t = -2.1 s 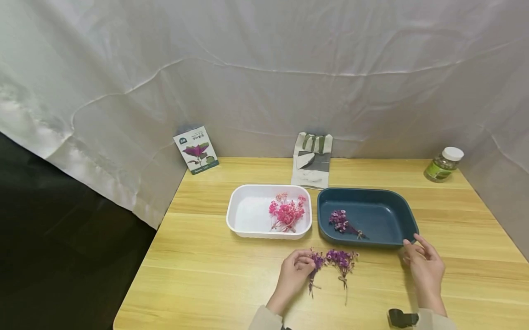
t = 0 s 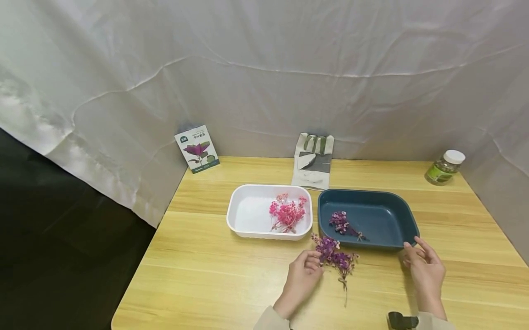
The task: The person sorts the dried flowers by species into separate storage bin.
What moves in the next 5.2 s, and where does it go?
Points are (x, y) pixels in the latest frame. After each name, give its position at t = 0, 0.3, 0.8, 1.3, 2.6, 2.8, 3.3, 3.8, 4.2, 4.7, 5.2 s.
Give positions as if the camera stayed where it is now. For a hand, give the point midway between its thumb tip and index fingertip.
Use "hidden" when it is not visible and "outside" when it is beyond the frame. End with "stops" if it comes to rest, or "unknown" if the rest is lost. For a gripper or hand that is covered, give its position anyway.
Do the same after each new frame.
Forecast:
purple dried flower bunch: (326, 249) (331, 234) (338, 218) (344, 223) (344, 224) (344, 224) (344, 224) (344, 224) (344, 224) (344, 224) hidden
purple dried flower bunch: (343, 264) (343, 264) (343, 264) (343, 264) (343, 264) (343, 262) (343, 262) (349, 269) (359, 265) (359, 241) (358, 216)
left hand: (324, 262) (331, 248) (339, 230) (339, 223) (346, 274) (348, 278) (344, 280) (345, 285) (353, 282) (354, 256) (356, 231)

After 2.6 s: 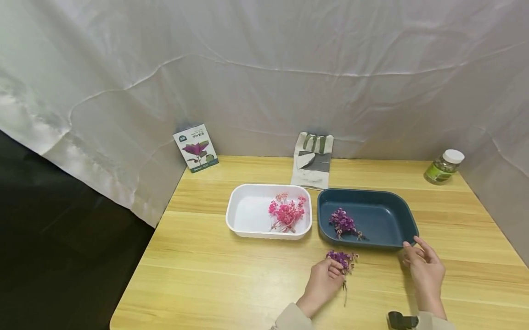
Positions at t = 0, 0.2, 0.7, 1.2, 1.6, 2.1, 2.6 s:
purple dried flower bunch: (343, 262) (342, 262) (343, 261) (348, 268) (359, 264) (359, 241) (357, 215)
left hand: (345, 274) (347, 278) (343, 280) (344, 285) (352, 281) (354, 255) (355, 230)

